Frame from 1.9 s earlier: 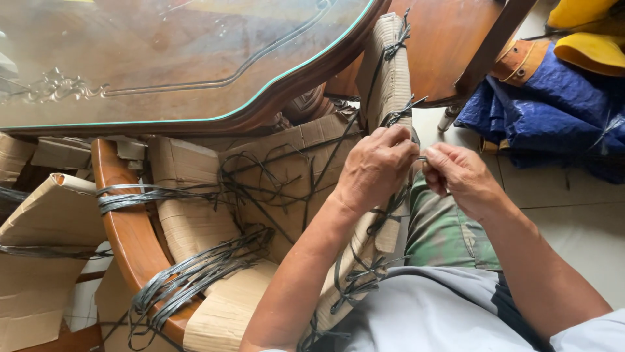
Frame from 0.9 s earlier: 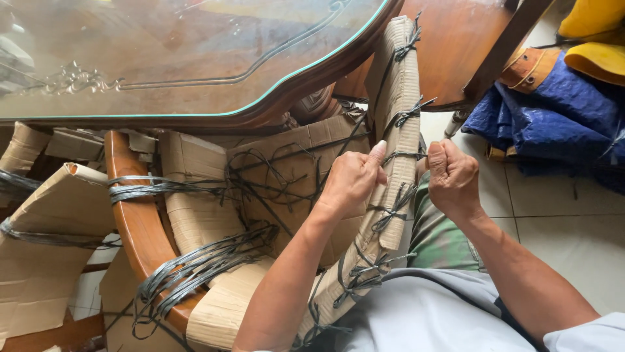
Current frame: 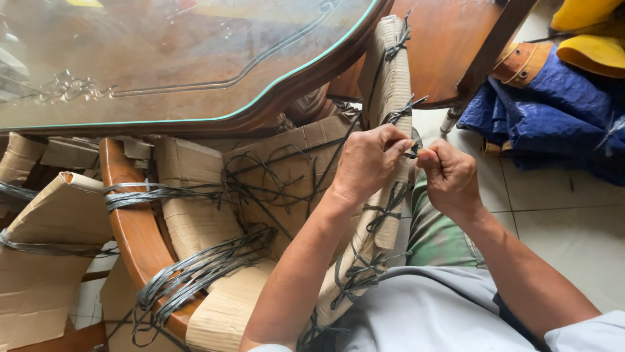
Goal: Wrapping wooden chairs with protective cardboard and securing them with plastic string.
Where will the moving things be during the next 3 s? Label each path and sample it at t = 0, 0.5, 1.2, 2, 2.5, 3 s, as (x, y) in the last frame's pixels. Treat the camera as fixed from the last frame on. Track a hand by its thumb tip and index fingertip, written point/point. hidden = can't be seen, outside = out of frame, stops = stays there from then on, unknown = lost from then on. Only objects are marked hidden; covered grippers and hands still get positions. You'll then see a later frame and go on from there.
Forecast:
left hand: (408, 147)/(408, 142) (410, 146)/(412, 145) (396, 144)/(391, 141) (389, 152)/(389, 143) (388, 142)/(414, 123) (392, 144)/(407, 135)
right hand: (419, 149)/(421, 167) (412, 146)/(416, 141) (411, 165)/(409, 178) (413, 161)/(414, 174) (409, 161)/(410, 172) (411, 142)/(400, 134)

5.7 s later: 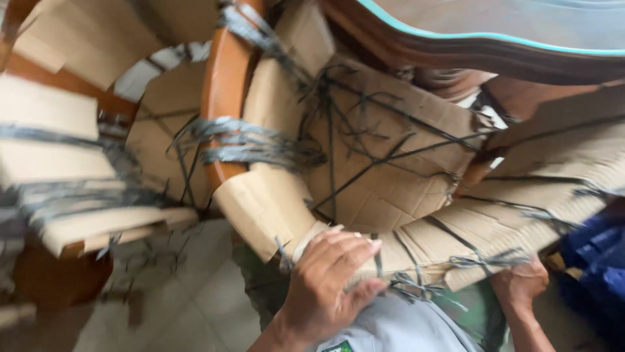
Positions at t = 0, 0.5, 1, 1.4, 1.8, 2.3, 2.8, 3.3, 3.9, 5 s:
large folded cardboard sheet: (278, 98) (278, 98) (278, 98) (278, 98) (278, 98) (289, 57) (284, 55) (277, 58) (267, 54) (235, 61)
small folded cardboard piece: (264, 207) (264, 207) (282, 205) (283, 204) (280, 204) (286, 204) (288, 206) (290, 202) (281, 206) (280, 201)
left hand: (384, 285)/(378, 249) (352, 271)/(352, 247) (261, 179)/(261, 173) (257, 177)/(262, 173) (251, 177)/(257, 174) (256, 176)/(261, 173) (259, 178)/(264, 175) (253, 191)/(233, 185) (234, 187)/(223, 183) (234, 181)/(223, 175)
right hand: (501, 251)/(511, 255) (541, 213)/(544, 223) (468, 136)/(458, 125) (289, 103)/(291, 94) (292, 85)/(302, 81) (269, 81)/(281, 56) (273, 94)/(282, 50) (282, 80)/(289, 41) (276, 75)/(280, 34) (252, 49)/(246, 11)

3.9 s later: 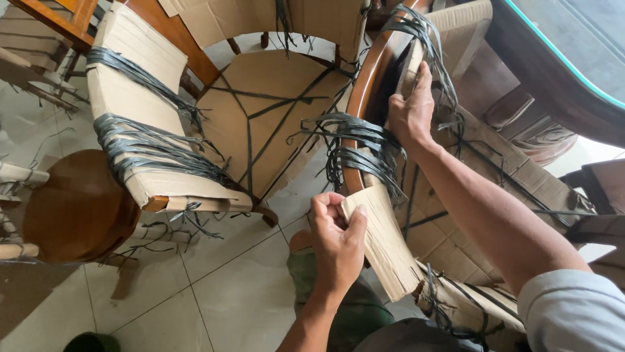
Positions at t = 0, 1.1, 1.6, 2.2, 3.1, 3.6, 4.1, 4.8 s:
large folded cardboard sheet: (412, 78) (382, 73) (367, 83) (367, 120) stops
small folded cardboard piece: (383, 242) (378, 235) (381, 232) (392, 239) (390, 233) (387, 232) (384, 229) (381, 228)
left hand: (363, 212)/(348, 202) (360, 205)/(346, 192) (349, 203)/(334, 189) (382, 200)/(350, 162) (381, 193)/(352, 156) (377, 190)/(348, 154) (372, 189)/(344, 153) (365, 190)/(336, 157)
right hand: (402, 100)/(425, 63) (388, 66)/(401, 28) (355, 72)/(377, 40) (388, 64)/(397, 50) (395, 68)/(389, 81) unknown

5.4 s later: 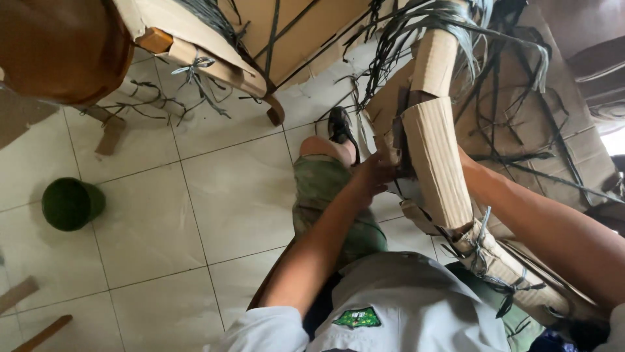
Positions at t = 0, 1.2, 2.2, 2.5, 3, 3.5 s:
long black plastic string: hidden (380, 136) (509, 178) (519, 175) (526, 167) (592, 144)
left hand: (381, 150)/(387, 157) (365, 128)/(358, 138) (323, 152)/(320, 162) (358, 146)/(372, 149) (358, 141)/(361, 143) (406, 138)/(415, 126)
right hand: (412, 163)/(412, 163) (428, 161)/(429, 163) (591, 179)/(578, 184) (576, 179)/(568, 185) (585, 157)/(578, 159) (620, 139)/(616, 146)

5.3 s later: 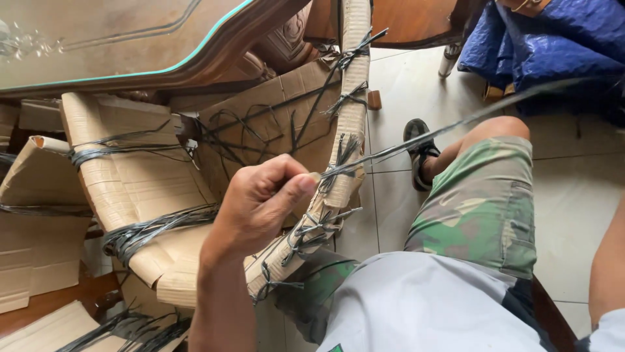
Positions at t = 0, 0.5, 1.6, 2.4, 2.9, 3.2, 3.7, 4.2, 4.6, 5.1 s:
long black plastic string: (410, 144) (383, 154) (343, 157) (374, 147) (348, 131) (355, 133) (362, 127) (346, 129) (342, 144) (349, 145)
left hand: (312, 182)/(310, 195) (357, 145)/(352, 148) (324, 155)/(328, 162) (340, 152)/(349, 142) (351, 148)/(350, 148) (341, 140)/(347, 134) (343, 139)/(346, 138) (342, 131)/(344, 139) (345, 124)/(350, 138) (319, 118)/(316, 109)
right hand: (595, 97)/(604, 96) (411, 162)/(399, 164) (375, 163)/(373, 173) (395, 144)/(399, 153) (360, 134)/(352, 120) (371, 122)/(370, 129) (384, 108)/(383, 116) (358, 129)/(354, 114) (344, 142)/(334, 137) (362, 143)/(361, 147)

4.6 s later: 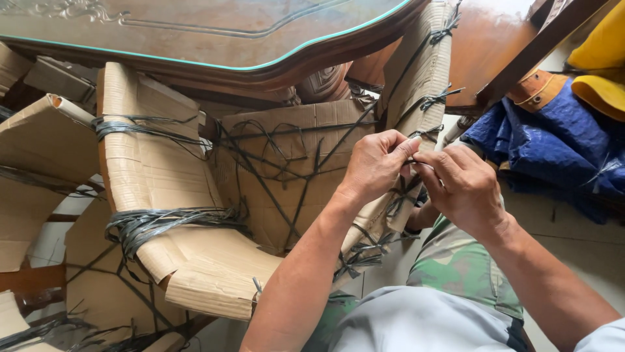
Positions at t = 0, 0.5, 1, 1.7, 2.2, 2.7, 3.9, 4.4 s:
long black plastic string: (412, 160) (411, 164) (419, 155) (421, 163) (424, 160) (415, 162) (432, 162) (438, 163)
left hand: (416, 144)/(415, 157) (404, 133)/(400, 125) (412, 162)/(406, 159) (403, 161)/(398, 166) (408, 148)/(406, 157) (412, 147)/(396, 170) (417, 159)/(412, 169) (429, 170)/(430, 160)
right hand: (417, 159)/(411, 152) (426, 163)/(422, 168) (423, 157)/(420, 162) (446, 166)/(444, 173) (454, 153)/(450, 157) (451, 146)/(449, 157) (455, 153)/(451, 167) (450, 162)/(450, 169)

